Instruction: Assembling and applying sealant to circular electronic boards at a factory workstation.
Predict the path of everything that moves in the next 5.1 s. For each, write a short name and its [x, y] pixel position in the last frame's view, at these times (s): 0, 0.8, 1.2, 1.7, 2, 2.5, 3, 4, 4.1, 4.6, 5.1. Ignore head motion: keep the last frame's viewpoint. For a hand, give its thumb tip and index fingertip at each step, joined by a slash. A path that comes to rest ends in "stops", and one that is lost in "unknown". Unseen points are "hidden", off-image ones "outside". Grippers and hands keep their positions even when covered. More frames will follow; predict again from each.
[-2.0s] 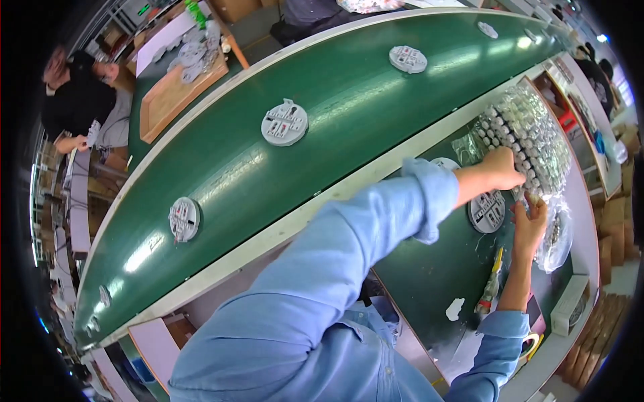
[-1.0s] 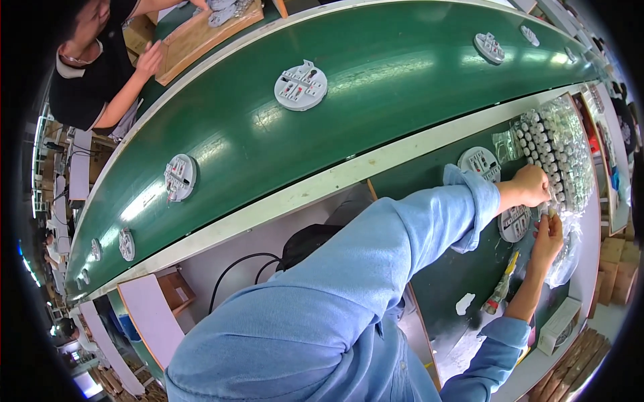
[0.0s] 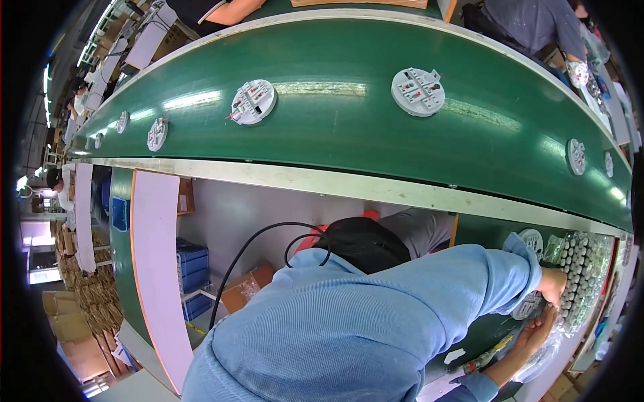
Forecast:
round grey circuit board: [254, 102] [385, 90] [467, 196] [482, 303] stops
small knife with taped handle: hidden hidden hidden hidden hidden hidden [490, 370] hidden hidden [545, 315] [540, 309]
left hand: [554, 305]/[553, 299] [400, 76]/[405, 69] [474, 162]/[469, 157] [562, 273]/[552, 276] [555, 284]/[548, 289] [550, 280]/[546, 281] [547, 278]/[539, 281] [539, 292]/[531, 288] [537, 294]/[529, 290] [524, 302]/[521, 296] [524, 301]/[522, 294]
right hand: [553, 307]/[555, 302] [544, 302]/[543, 297] [542, 299]/[535, 297] [542, 291]/[540, 285] [537, 296]/[541, 285] [529, 310]/[530, 306] [482, 373]/[488, 376] [554, 310]/[556, 305] [554, 315]/[556, 310] [538, 324]/[538, 322] [533, 323]/[532, 321]

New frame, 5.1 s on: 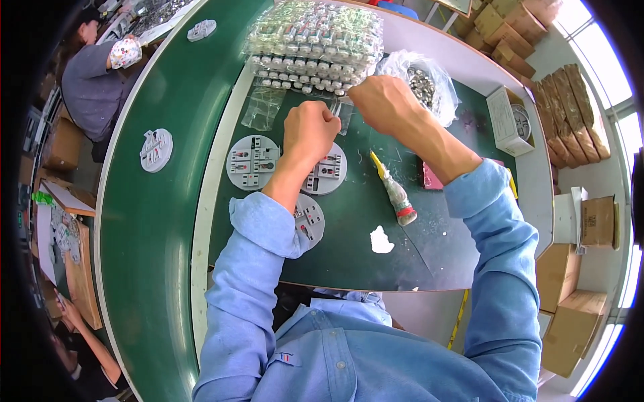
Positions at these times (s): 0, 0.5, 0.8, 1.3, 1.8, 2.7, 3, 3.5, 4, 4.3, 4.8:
small knife with taped handle: [344, 98] [371, 93] [280, 76] hidden hidden [421, 150] [409, 167] [409, 167] [409, 167] [409, 167] [417, 171]
clear plastic tray cover: [316, 30] [316, 30] [316, 30] [316, 30] [316, 30] [316, 30] [316, 26] [298, 18] outside outside outside
left hand: [337, 121]/[327, 124] [268, 92]/[253, 112] [267, 102]/[257, 113] [269, 88]/[269, 101] [270, 101]/[264, 114] [255, 70]/[258, 78] [268, 56]/[266, 68] [263, 8]/[269, 17] outside outside outside
right hand: [367, 102]/[366, 103] [394, 103]/[394, 103] [303, 77]/[303, 76] [283, 77]/[283, 75] [293, 82]/[292, 81] [427, 160]/[427, 150] [378, 116]/[381, 87] [322, 33]/[319, 7] outside [443, 35]/[439, 20] [424, 174]/[426, 167]

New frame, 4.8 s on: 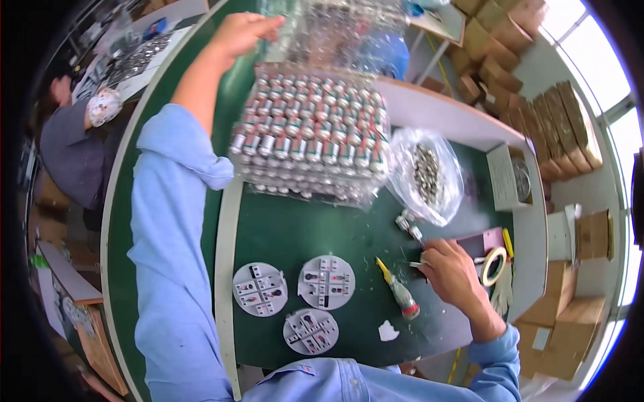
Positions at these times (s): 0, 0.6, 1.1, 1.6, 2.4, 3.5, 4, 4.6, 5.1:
small knife with taped handle: [419, 264] [271, 78] [305, 63] [307, 66] hidden hidden hidden outside [367, 24]
clear plastic tray cover: [342, 35] [338, 19] [331, 23] [337, 22] [333, 24] [335, 27] [328, 27] [316, 21] [286, 15]
left hand: [282, 17]/[273, 31] [287, 13]/[277, 26] [290, 12]/[279, 27] [296, 10]/[285, 25] [293, 8]/[282, 23] [280, 9]/[274, 23] [266, 10]/[268, 21] [257, 15]/[258, 28] [313, 49]/[290, 30]
right hand: [425, 264]/[427, 257] [279, 74]/[289, 88] [317, 63]/[326, 79] [310, 66]/[331, 76] [289, 82]/[291, 84] [382, 87]/[385, 88] [450, 104]/[453, 104] [354, 11]/[370, 11] outside

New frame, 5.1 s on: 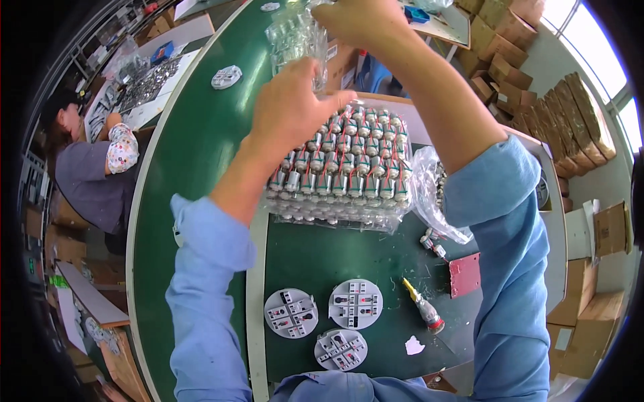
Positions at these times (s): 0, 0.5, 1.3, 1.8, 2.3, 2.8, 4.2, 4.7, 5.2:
small knife with taped handle: [380, 51] [361, 77] hidden hidden [409, 123] [417, 271] stops
clear plastic tray cover: [299, 45] [263, 35] [309, 42] [317, 36] hidden hidden outside [417, 390] outside
left hand: [330, 81]/[305, 61] [279, 59]/[287, 75] [283, 34]/[277, 47] [294, 27]/[285, 43] outside [266, 262]/[251, 246] outside [414, 379]/[412, 382] outside/[400, 401]
right hand: [318, 9]/outside [351, 99]/[373, 93] [307, 98]/[316, 94] [320, 103]/[322, 105] [411, 134]/[416, 122] [493, 263]/[475, 206] outside outside outside

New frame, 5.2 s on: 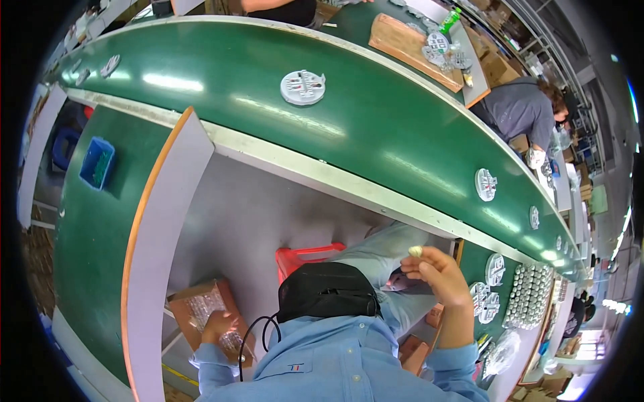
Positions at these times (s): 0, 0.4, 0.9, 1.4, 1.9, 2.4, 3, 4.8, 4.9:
round grey circuit board: [303, 87] [303, 87] [434, 140] [468, 179] [514, 234] [500, 281] [507, 275] stops
round grey circuit board: [486, 184] [486, 184] [486, 184] [467, 183] [512, 241] [502, 283] [516, 271] hidden hidden
left hand: [233, 321]/[231, 324] [310, 106]/[294, 72] [436, 154]/[432, 124] [461, 193]/[466, 167] [507, 247]/[522, 222] [490, 294]/[506, 271] [458, 266]/[471, 247] [453, 282]/[461, 273] [453, 281]/[461, 274]
right hand: [416, 266]/[408, 254] [416, 295]/[410, 283] [413, 294]/[409, 279] [442, 303]/[437, 291] [437, 294]/[433, 280] [429, 304]/[428, 287] [449, 304]/[453, 295] [490, 43]/[485, 29] [491, 46]/[484, 32]

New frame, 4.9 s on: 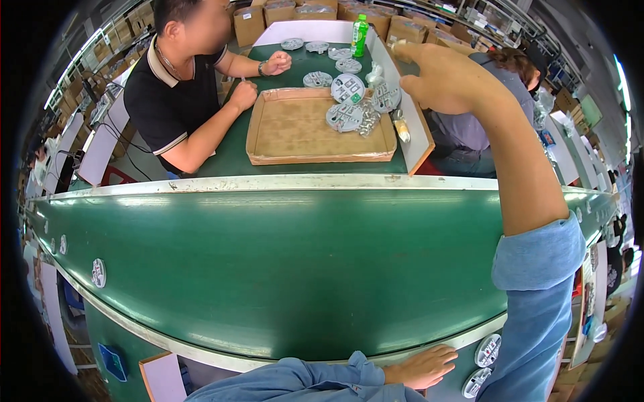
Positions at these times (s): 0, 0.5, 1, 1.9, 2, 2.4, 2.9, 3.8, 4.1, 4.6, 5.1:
right hand: [419, 80]/[400, 53] [430, 84]/[395, 62] [401, 71]/[380, 61] [410, 70]/[401, 65] [415, 41]/[403, 41] outside [404, 68]/[371, 52] [397, 70]/[367, 54] [400, 71]/[374, 58] [391, 52]/[373, 45] outside

